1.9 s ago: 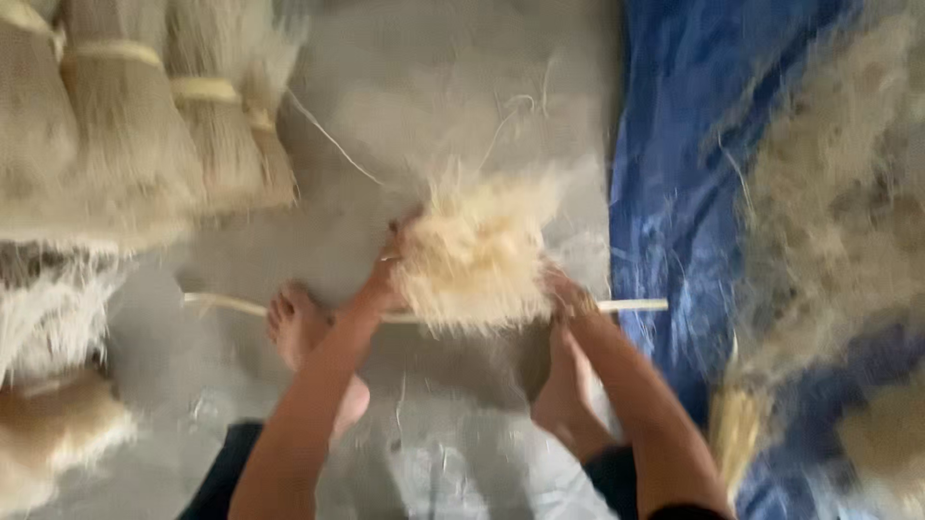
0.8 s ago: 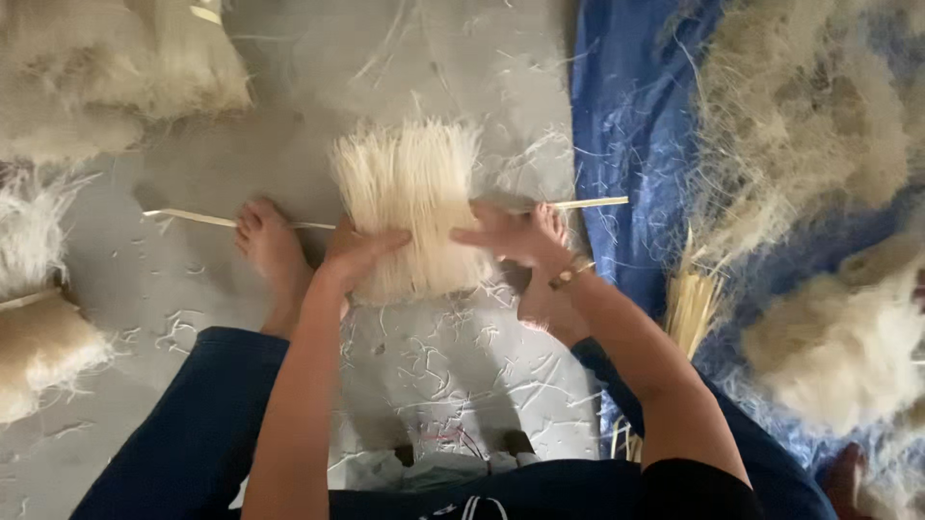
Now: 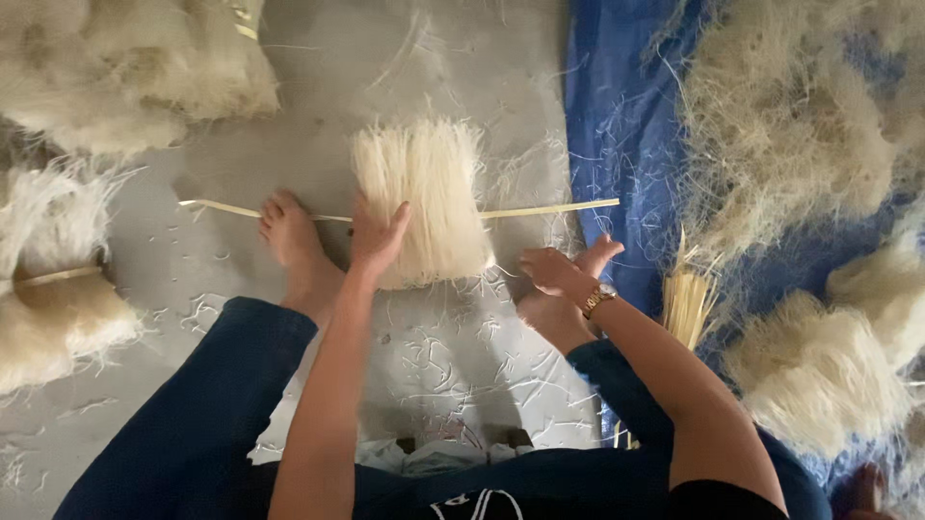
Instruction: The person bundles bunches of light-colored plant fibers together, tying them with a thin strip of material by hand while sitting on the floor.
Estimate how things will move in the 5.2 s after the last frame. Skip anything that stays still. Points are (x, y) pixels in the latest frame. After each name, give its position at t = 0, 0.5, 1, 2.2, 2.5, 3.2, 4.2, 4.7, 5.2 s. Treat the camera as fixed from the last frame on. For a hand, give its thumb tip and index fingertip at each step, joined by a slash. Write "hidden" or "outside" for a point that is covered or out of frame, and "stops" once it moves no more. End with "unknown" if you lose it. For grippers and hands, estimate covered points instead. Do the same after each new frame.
bundle of pale plant fibers: (422, 205) (418, 210) (418, 210) (409, 209) (405, 210) (465, 230) (457, 243) (458, 233) (461, 234)
thin pale tying strip: (491, 214) (491, 214) (356, 224) (334, 221) (305, 206) (486, 233) (413, 206) (448, 263) (441, 248)
left hand: (407, 202)/(361, 200) (338, 204)/(316, 203) (322, 221)/(331, 235) (361, 221)/(356, 223) (329, 215)/(330, 223) (470, 199)/(467, 192) (435, 198)/(449, 201) (446, 240)/(449, 222) (452, 236)/(451, 215)
right hand: (528, 280)/(519, 270) (574, 206)/(566, 208) (524, 196)/(529, 194) (460, 222)/(467, 222) (469, 218)/(474, 214) (465, 251)/(469, 247) (438, 215)/(440, 210) (449, 207)/(456, 221) (430, 273)/(432, 270)

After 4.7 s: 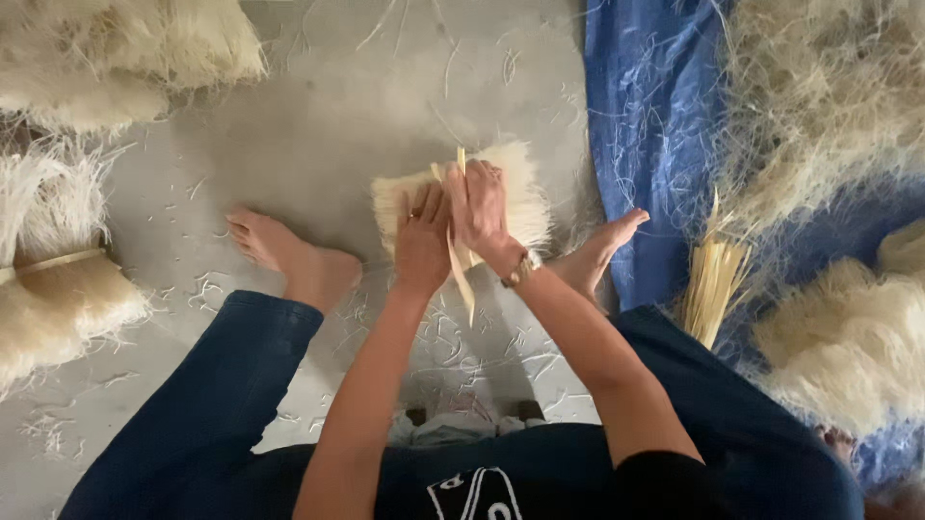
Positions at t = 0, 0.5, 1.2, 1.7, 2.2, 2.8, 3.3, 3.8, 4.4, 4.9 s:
bundle of pale plant fibers: (460, 209) (463, 209) (457, 206) (460, 205) (436, 190) (438, 198) (436, 206) (422, 211) (344, 220) (322, 213)
thin pale tying strip: (454, 238) (446, 225) (445, 165) (466, 202) (402, 214) (403, 236) (401, 236) (406, 245) (386, 181) (378, 204)
left hand: (449, 216)/(451, 196) (456, 211)/(454, 188) (458, 210)/(456, 200) (455, 190)/(458, 190) (354, 184)/(373, 181) (365, 231)/(384, 223) (370, 233)/(384, 229) (360, 240)/(380, 235) (312, 194)/(329, 173) (266, 194)/(283, 183)
right hand: (450, 180)/(459, 195) (430, 253)/(433, 249) (438, 148)/(439, 153) (467, 269)/(475, 277) (433, 231)/(468, 209) (431, 228)/(478, 214) (428, 227)/(462, 220) (444, 228)/(473, 204) (377, 325)/(389, 244) (384, 294)/(401, 240)

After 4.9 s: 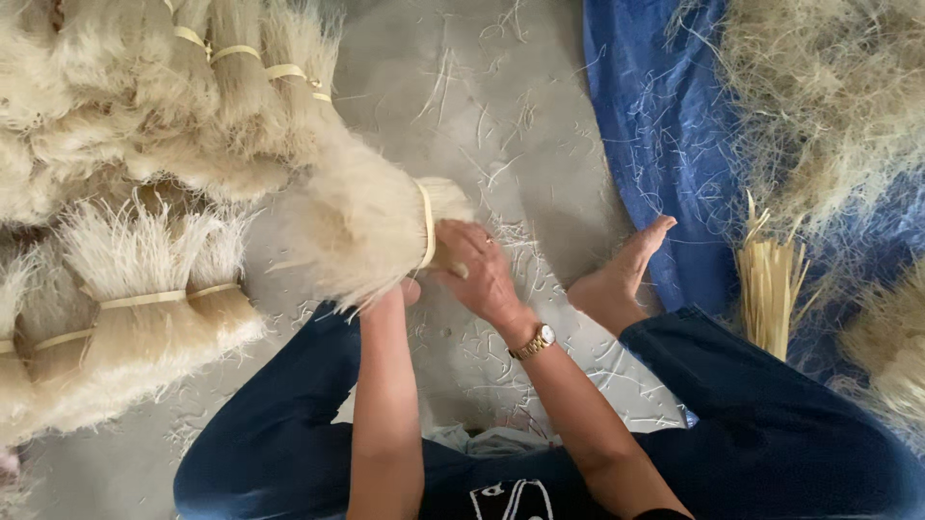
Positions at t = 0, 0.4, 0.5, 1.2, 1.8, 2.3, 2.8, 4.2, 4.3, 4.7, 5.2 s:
bundle of pale plant fibers: (383, 224) (455, 221) (468, 229) (487, 250) (497, 250) (488, 245) (477, 270) (484, 261) (487, 255) stops
thin pale tying strip: (428, 224) (443, 194) (458, 208) (477, 245) (497, 236) (472, 240) (456, 233) (477, 224) (483, 220) (495, 229) (493, 215)
left hand: (348, 221)/(359, 213) (376, 209)/(390, 213) (405, 219)/(417, 221) (437, 235)/(444, 240) (464, 225)/(471, 231) (457, 220)/(468, 223) (454, 231)/(471, 239) (477, 262)/(487, 241) (479, 264)/(490, 241) (481, 261)/(492, 239) (491, 240)/(485, 236)
right hand: (428, 280)/(436, 232) (499, 236)/(475, 203) (518, 237)/(485, 225) (484, 247)/(491, 226) (498, 245)/(515, 230) (490, 221)/(495, 211) (464, 263)/(463, 230) (468, 224)/(489, 234) (473, 221)/(496, 232) (483, 213)/(503, 224) (484, 213)/(505, 223)

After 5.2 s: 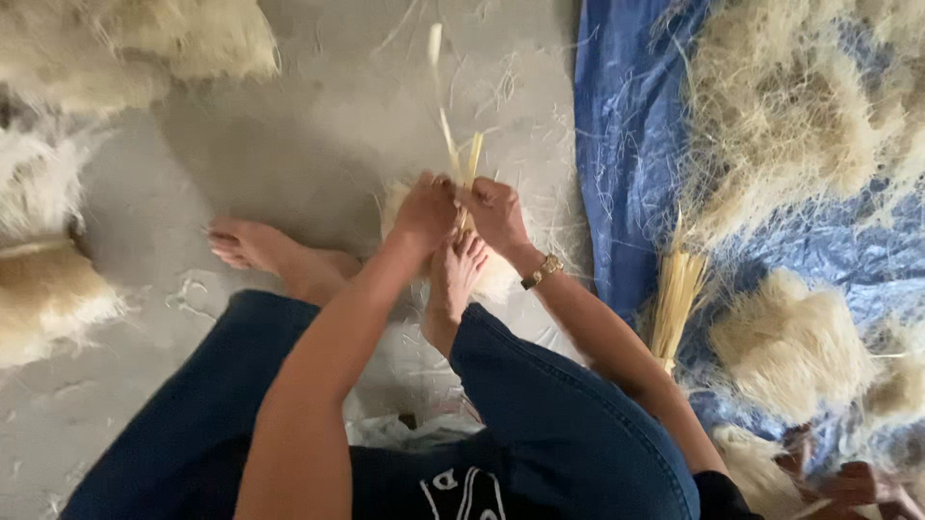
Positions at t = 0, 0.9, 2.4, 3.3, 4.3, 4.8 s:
thin pale tying strip: (462, 202) (458, 197) (435, 219) (450, 216) (454, 224) (461, 226)
left hand: (452, 228)/(444, 221) (466, 230)/(454, 235) (445, 234)/(433, 248) (455, 198)/(445, 211) (454, 230)/(442, 235) (460, 234)/(448, 240)
right hand: (458, 201)/(480, 217) (451, 186)/(472, 204) (445, 201)/(445, 203) (459, 174)/(445, 191) (446, 186)/(449, 191) (448, 187)/(456, 187)

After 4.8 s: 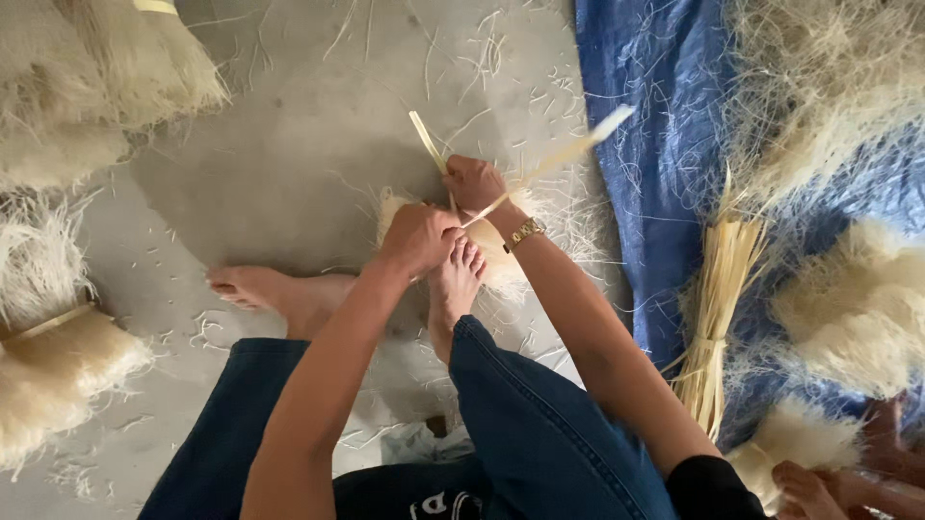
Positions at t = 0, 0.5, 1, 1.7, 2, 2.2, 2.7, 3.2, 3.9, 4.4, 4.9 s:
thin pale tying strip: (460, 224) (457, 202) (460, 212) (457, 225) (466, 215) (467, 216) (468, 212) (464, 218) (472, 209) (464, 203) (455, 198)
left hand: (457, 235)/(445, 243) (453, 229)/(456, 224) (451, 220)/(450, 221) (449, 216)/(450, 219) (451, 219)/(455, 218) (450, 210)/(452, 225) (458, 214)/(452, 220) (456, 220)/(443, 229) (457, 226)/(463, 220) (458, 225)/(463, 208) (461, 221)/(456, 206)
right hand: (440, 179)/(450, 177) (445, 175)/(450, 177) (454, 212)/(479, 210) (448, 252)/(459, 242) (471, 238)/(467, 238) (482, 232)/(473, 234) (482, 226)/(469, 212) (477, 225)/(477, 224) (486, 219)/(490, 220) (474, 211)/(464, 204) (474, 201)/(469, 209)

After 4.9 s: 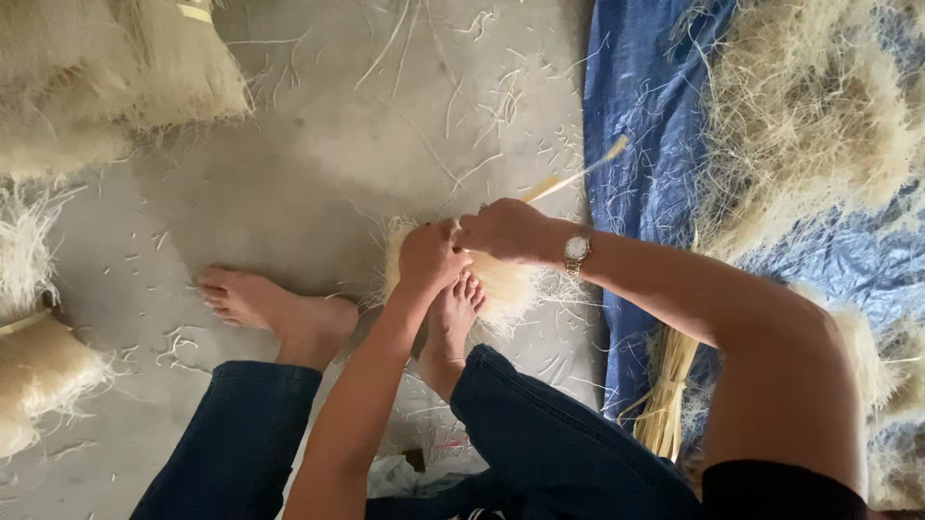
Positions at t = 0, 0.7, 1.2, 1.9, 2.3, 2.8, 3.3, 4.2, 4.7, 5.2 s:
thin pale tying strip: (460, 235) (457, 238) (461, 239) (458, 240) (471, 245) (459, 252) (459, 258) (454, 275) hidden hidden
left hand: (463, 258)/(458, 242) (462, 257)/(462, 238) (466, 258)/(460, 234) (461, 260)/(456, 241) (458, 270)/(461, 256) (466, 265)/(462, 262) (466, 272)/(458, 258) (467, 299)/(458, 265) (463, 321)/(453, 272) (455, 323)/(445, 261)
right hand: (480, 241)/(474, 247) (455, 257)/(465, 256) (483, 253)/(492, 256) (478, 248)/(479, 251) (477, 269)/(483, 277) (464, 212)/(471, 215) (528, 143)/(534, 117) (448, 297)/(463, 295) (489, 340)/(490, 343) unknown

